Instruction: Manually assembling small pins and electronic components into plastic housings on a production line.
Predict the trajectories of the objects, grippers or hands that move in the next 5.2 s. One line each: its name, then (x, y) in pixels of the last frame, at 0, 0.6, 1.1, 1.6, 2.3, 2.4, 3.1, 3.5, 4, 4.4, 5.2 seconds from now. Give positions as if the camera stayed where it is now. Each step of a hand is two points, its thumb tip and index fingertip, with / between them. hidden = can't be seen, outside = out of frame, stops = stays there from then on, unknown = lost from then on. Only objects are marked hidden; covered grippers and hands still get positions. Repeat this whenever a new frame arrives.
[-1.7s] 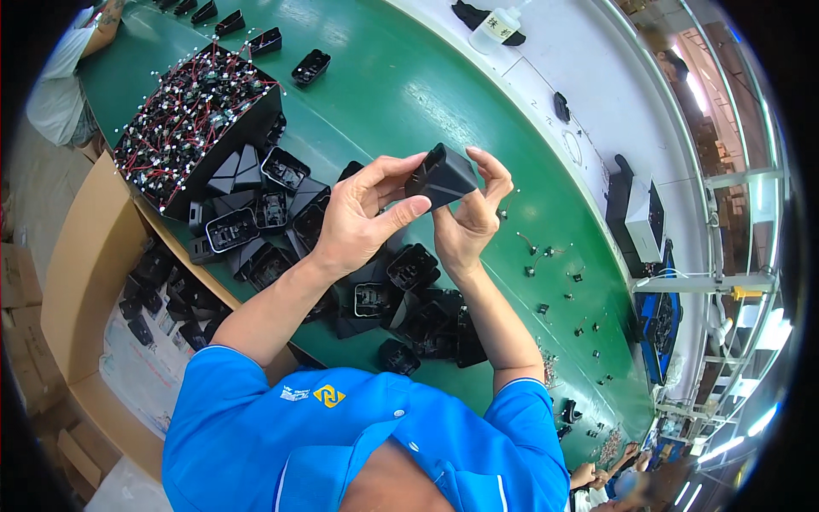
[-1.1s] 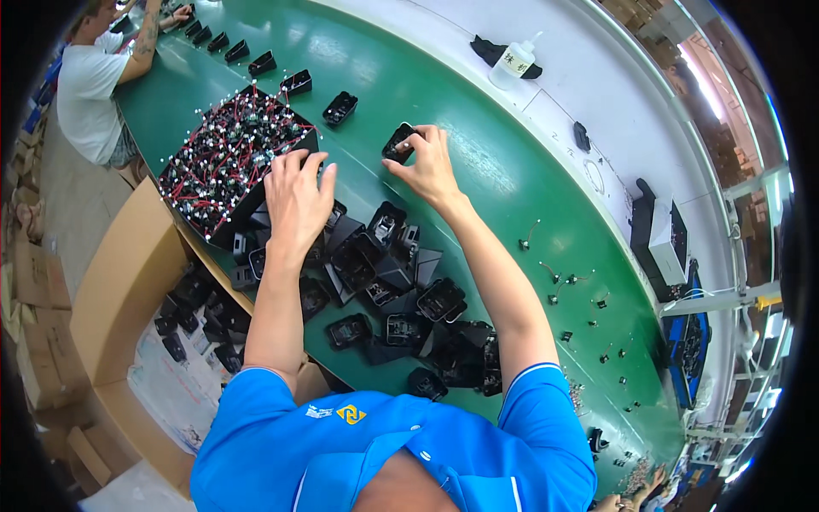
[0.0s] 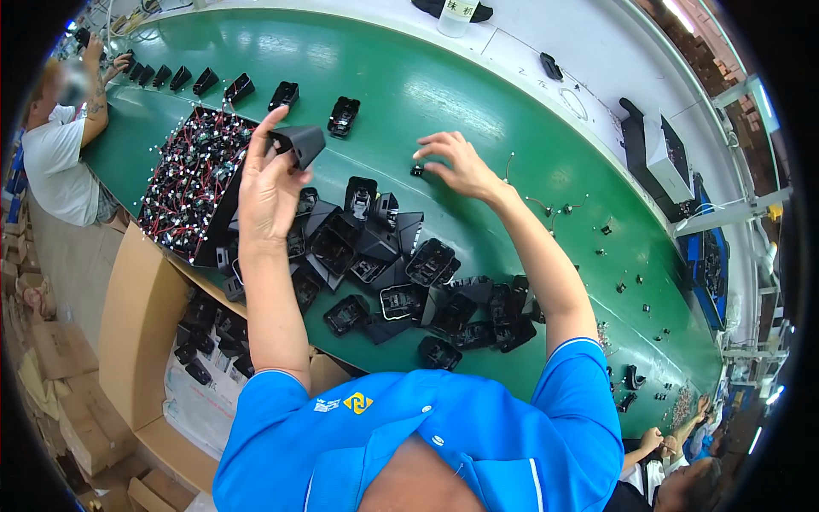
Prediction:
black plastic housing: (298, 145) (341, 171) (345, 170) (352, 165) (374, 157) (385, 160) (372, 125) (370, 129) (355, 120) stops
black plastic housing: hidden hidden hidden hidden hidden hidden hidden (303, 201) (307, 159) (340, 169) (374, 187)
small wired component: (417, 170) (404, 179) (408, 171) (371, 169) hidden hidden hidden hidden hidden hidden hidden
small wired component: hidden (478, 171) (478, 171) (478, 171) (478, 171) (478, 171) (478, 171) (478, 171) (478, 171) (460, 162) (390, 160)
left hand: (297, 153)/(292, 121) (347, 172)/(380, 152) (345, 171)/(370, 151) (334, 161)/(346, 132) (383, 184)/(364, 137) (391, 190)/(373, 140) (311, 175)/(299, 150) (298, 202)/(298, 189) (296, 175)/(297, 140) (341, 179)/(367, 149) (362, 176)/(373, 141)
right hand: (426, 161)/(426, 155) (411, 183)/(413, 176) (415, 173)/(414, 169) (386, 178)/(387, 166) (393, 179)/(392, 169) (398, 179)/(399, 168) (372, 148)/(378, 129) (368, 150)/(376, 129) (479, 151)/(491, 149) (466, 164)/(469, 163) (443, 175)/(444, 159)

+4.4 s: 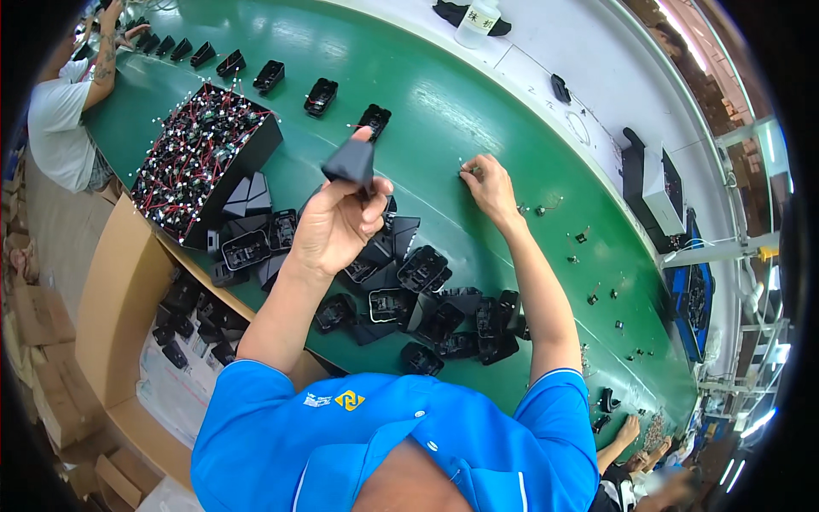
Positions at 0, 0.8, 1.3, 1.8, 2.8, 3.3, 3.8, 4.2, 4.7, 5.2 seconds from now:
black plastic housing: (349, 164) (381, 186) (396, 194) (408, 197) (418, 146) (423, 141) stops
black plastic housing: hidden hidden hidden hidden hidden (301, 166) (424, 214) (458, 228) (486, 242) (496, 247)
small wired component: (467, 172) (430, 163) (393, 204) hidden hidden hidden hidden hidden hidden hidden
small wired component: (540, 210) (540, 210) (540, 210) (540, 210) (540, 210) (567, 216) (592, 221) (549, 299) (549, 298) hidden
left hand: (346, 174)/(374, 147) (367, 174)/(381, 140) (375, 176)/(395, 148) (419, 215)/(397, 153) (326, 202)/(324, 180) (306, 169)/(318, 145) (430, 214)/(457, 195) (473, 230)/(494, 217) (507, 251)/(518, 221) (509, 268)/(505, 224)
right hand: (466, 174)/(469, 174) (446, 182)/(449, 167) (408, 218)/(412, 209) (413, 214)/(415, 204) (405, 165)/(416, 152) (483, 178)/(495, 167) (534, 199)/(540, 189) (502, 297)/(516, 292) (504, 288)/(511, 288) (503, 278)/(514, 277)

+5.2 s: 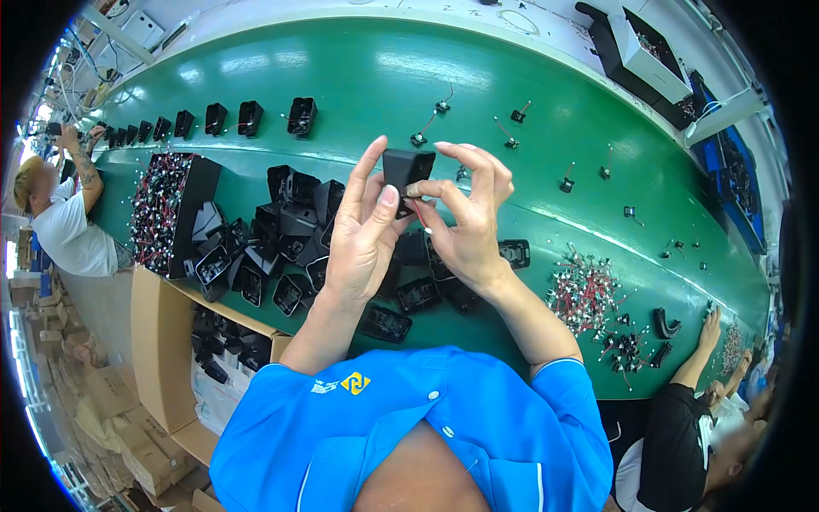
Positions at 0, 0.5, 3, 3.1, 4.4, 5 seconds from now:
black plastic housing: (407, 177) (437, 186) (337, 120) stops
left hand: (394, 192)/(385, 147) (427, 220)/(410, 165) unknown

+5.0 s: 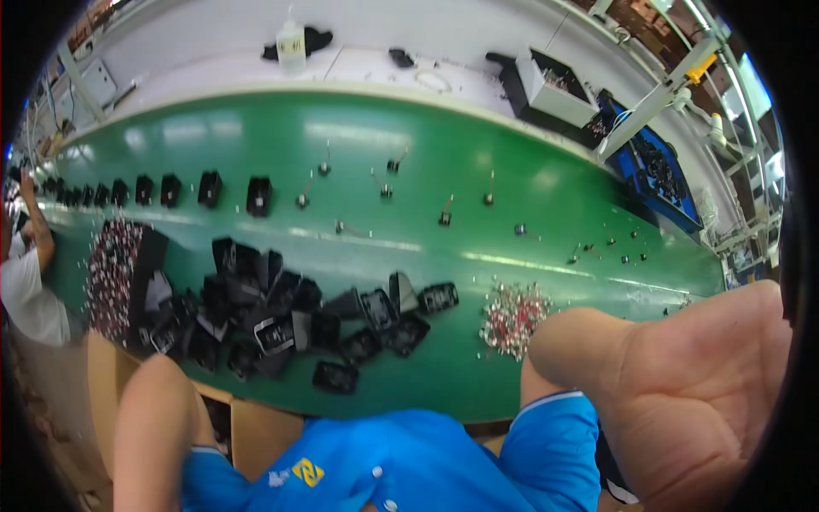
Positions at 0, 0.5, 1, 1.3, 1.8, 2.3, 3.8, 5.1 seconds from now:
bunch of small wired components: hidden hidden hidden (334, 204) (267, 212) (234, 200) hidden hidden
small wired component: hidden hidden hidden hidden (306, 191) (306, 191) (306, 191) (326, 187)

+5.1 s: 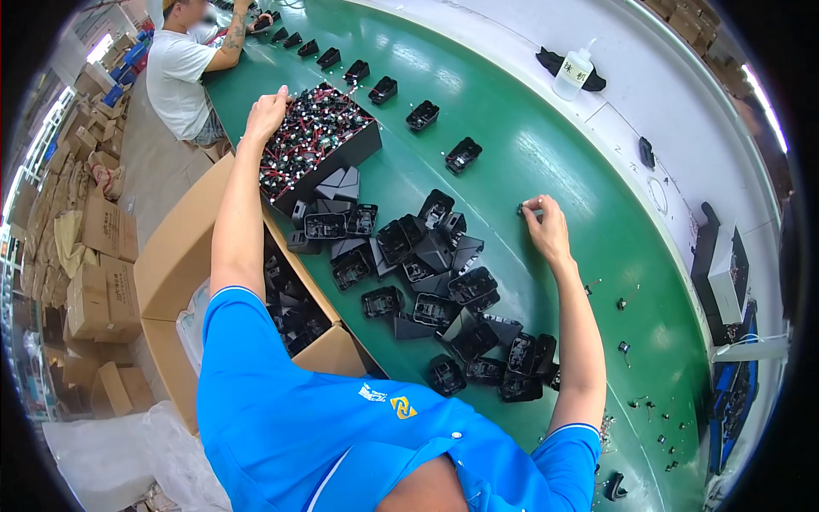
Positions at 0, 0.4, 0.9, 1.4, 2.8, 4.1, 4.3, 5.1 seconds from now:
black plastic housing: (436, 209) (436, 209) (434, 194) (506, 236) (550, 275) (492, 171) stops
black plastic housing: hidden hidden hidden hidden hidden (462, 224) (470, 225) (543, 283)
small wired component: (523, 210) (524, 208) (530, 206) (531, 258) hidden hidden hidden hidden
small wired component: (587, 289) (587, 289) (587, 289) (587, 289) (587, 289) (587, 289) (587, 289) (547, 267)
left hand: (284, 87)/(282, 102) (279, 81)/(273, 81) (426, 187)/(419, 183) (492, 224)/(523, 220) (520, 296)/(537, 250) (456, 224)/(459, 211) (446, 210)/(455, 199) (498, 253)/(530, 250)
right hand: (528, 211)/(528, 208) (523, 213)/(526, 211) (534, 209)/(536, 208) (536, 266)/(545, 257) (524, 284)/(536, 275) (506, 203)/(525, 188) (564, 249)/(577, 243) (554, 276)/(559, 262)

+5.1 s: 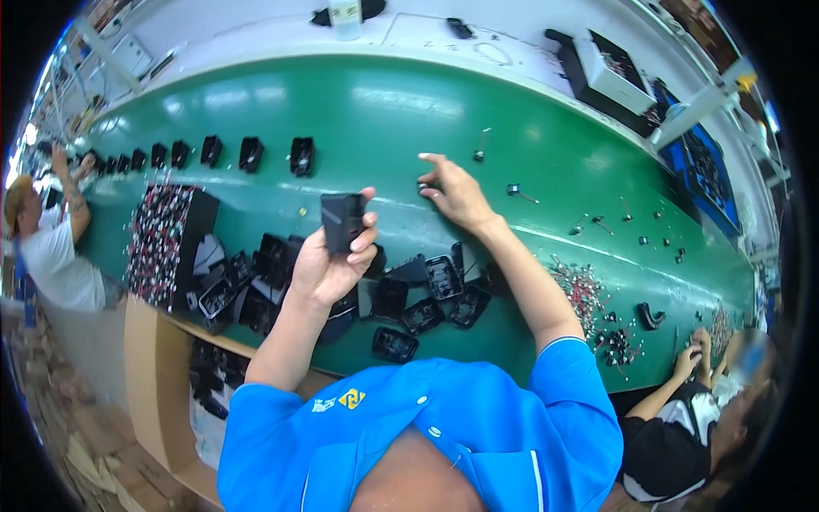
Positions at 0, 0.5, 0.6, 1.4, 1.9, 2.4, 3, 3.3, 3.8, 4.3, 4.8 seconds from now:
black plastic housing: (342, 221) (309, 208) (314, 204) (413, 193) (313, 216) (308, 162) (324, 164) stops
black plastic housing: hidden hidden hidden hidden hidden hidden (333, 224) (332, 211) (357, 223) (373, 225) (374, 221)
small wired component: (424, 188) (381, 174) (347, 198) hidden hidden hidden hidden hidden hidden hidden hidden
small wired component: (479, 155) (479, 155) (479, 155) (479, 155) (479, 155) (479, 155) (479, 155) (453, 151) (415, 154) (386, 220) (368, 231)
left hand: (339, 216)/(367, 192) (331, 202)/(346, 177) (328, 203)/(340, 174) (365, 231)/(355, 190) (382, 234)/(378, 198) (340, 219)/(332, 197) (331, 223)/(334, 206) (328, 206)/(335, 176) (346, 216)/(362, 186) (350, 215)/(367, 182) (352, 222)/(361, 184)
right hand: (427, 192)/(422, 178) (404, 187)/(406, 176) (383, 210)/(382, 199) (385, 231)/(386, 221) (393, 227)/(388, 211) (348, 179)/(347, 160) (370, 162)/(380, 141) (456, 140)/(471, 141) (428, 162)/(431, 160) (406, 228)/(406, 217) (385, 245)/(377, 239)

